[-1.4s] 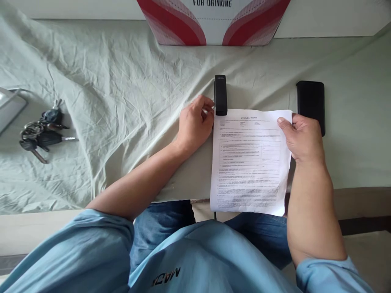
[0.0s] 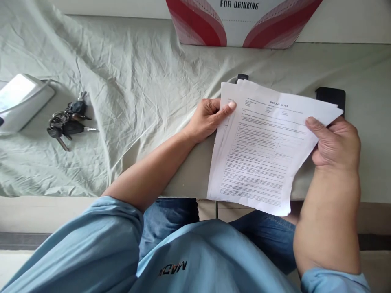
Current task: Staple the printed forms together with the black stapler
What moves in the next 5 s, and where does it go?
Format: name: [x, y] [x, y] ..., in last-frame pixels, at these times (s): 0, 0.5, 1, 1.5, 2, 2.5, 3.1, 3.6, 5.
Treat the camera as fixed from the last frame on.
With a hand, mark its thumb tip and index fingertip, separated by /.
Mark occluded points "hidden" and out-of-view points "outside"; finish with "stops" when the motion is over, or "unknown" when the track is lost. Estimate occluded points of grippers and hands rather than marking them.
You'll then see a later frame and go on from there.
stack of white printed forms: [264, 146] [267, 144] [265, 144] [263, 145] [265, 144] [265, 146] [262, 146] [261, 146] [267, 130]
left hand: [241, 100]/[228, 117] [234, 89]/[227, 116] [232, 90]/[231, 113] [227, 91]/[237, 108] [224, 94]/[239, 107] [224, 94]/[240, 106] [226, 95]/[239, 111] [227, 93]/[242, 107] [227, 93]/[241, 108]
right hand: [301, 121]/[313, 115] [312, 114]/[320, 115] [304, 114]/[311, 114] [305, 113]/[312, 115] [327, 111]/[331, 111] [325, 111]/[328, 113] [321, 107]/[323, 117] [317, 110]/[321, 119] [305, 116]/[309, 111]

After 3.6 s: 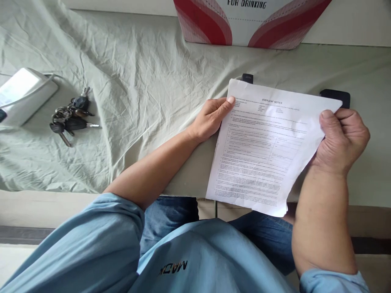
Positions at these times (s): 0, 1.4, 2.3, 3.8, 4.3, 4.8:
stack of white printed forms: [263, 146] [269, 131] [279, 176] hidden [269, 179] [269, 152]
left hand: [232, 93]/[245, 107] [231, 93]/[244, 108] [245, 104]/[232, 113] [225, 110]/[242, 102] [227, 113]/[240, 94] [249, 110]/[234, 115]
right hand: [320, 112]/[324, 121] [308, 118]/[312, 113] [296, 132]/[293, 139] unknown

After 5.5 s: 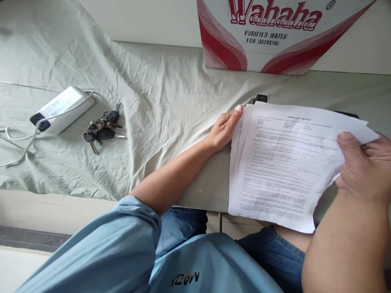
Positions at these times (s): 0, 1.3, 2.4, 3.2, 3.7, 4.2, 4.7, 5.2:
stack of white printed forms: [286, 164] [281, 164] [276, 164] [317, 108] [286, 129] [297, 132] [274, 165] [275, 192]
left hand: [247, 98]/[238, 130] [244, 106]/[239, 128] [255, 108]/[250, 126] [244, 100]/[236, 99] [224, 145]/[218, 137] [231, 146]/[225, 127] [244, 147]/[226, 151] [244, 152]/[249, 146]
right hand: [334, 132]/[338, 137] [337, 130]/[350, 131] [328, 128]/[339, 131] [370, 148]/outside [323, 167]/[344, 145] [309, 165]/[332, 141] [347, 169]/[338, 149] [296, 157]/[299, 161]

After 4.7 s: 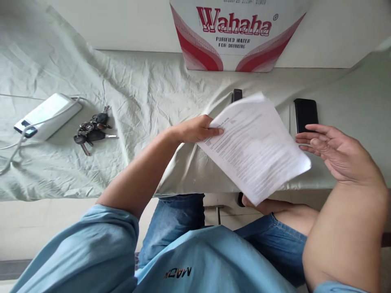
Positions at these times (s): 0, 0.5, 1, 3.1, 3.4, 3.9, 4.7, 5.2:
stack of white printed forms: [254, 146] [258, 170] [253, 169] [258, 144] [257, 143] [260, 137] [255, 139] [254, 138]
left hand: [226, 133]/[213, 140] [228, 139]/[233, 135] [227, 131]/[230, 133] [241, 114]/[226, 122] [230, 99]/[229, 113] [218, 94]/[228, 105] [222, 98]/[230, 111] [222, 96]/[230, 112]
right hand: [305, 138]/[302, 128] [269, 137]/[274, 142] [261, 129]/[268, 131] [284, 115]/[293, 112] [285, 116]/[293, 115] [292, 109]/[295, 112] [284, 110]/[287, 113] [283, 108]/[287, 112]

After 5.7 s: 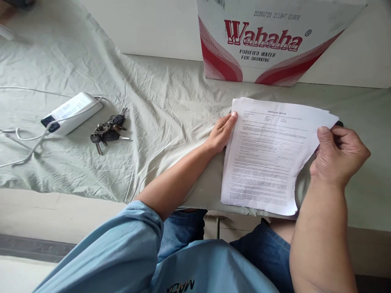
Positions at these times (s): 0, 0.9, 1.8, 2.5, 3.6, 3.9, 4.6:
stack of white printed forms: [270, 155] [268, 154] [304, 96] [298, 138] [263, 185] [266, 183] [269, 182]
left hand: [239, 108]/[246, 123] [242, 110]/[246, 125] [227, 105]/[227, 101] [235, 128]/[223, 127] [240, 139]/[239, 134] [237, 133]/[245, 125] [237, 134]/[252, 125]

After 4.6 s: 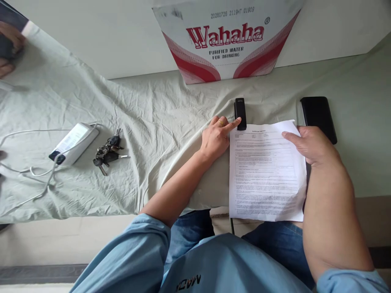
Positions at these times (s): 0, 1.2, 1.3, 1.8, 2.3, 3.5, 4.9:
stack of white printed forms: [268, 170] [256, 148] [257, 145] [256, 144] [254, 146] [249, 146] [258, 153]
left hand: [227, 130]/[240, 119] [220, 111]/[225, 124] [216, 108]/[226, 119] [217, 111]/[226, 119] [216, 111]/[226, 120] [220, 111]/[223, 122] [221, 128]/[215, 135]
right hand: [274, 134]/[279, 138] [280, 116]/[290, 111] [284, 110]/[292, 110] [289, 106]/[293, 108] [287, 108]/[292, 106] [282, 108]/[295, 101] [291, 136]/[290, 140]

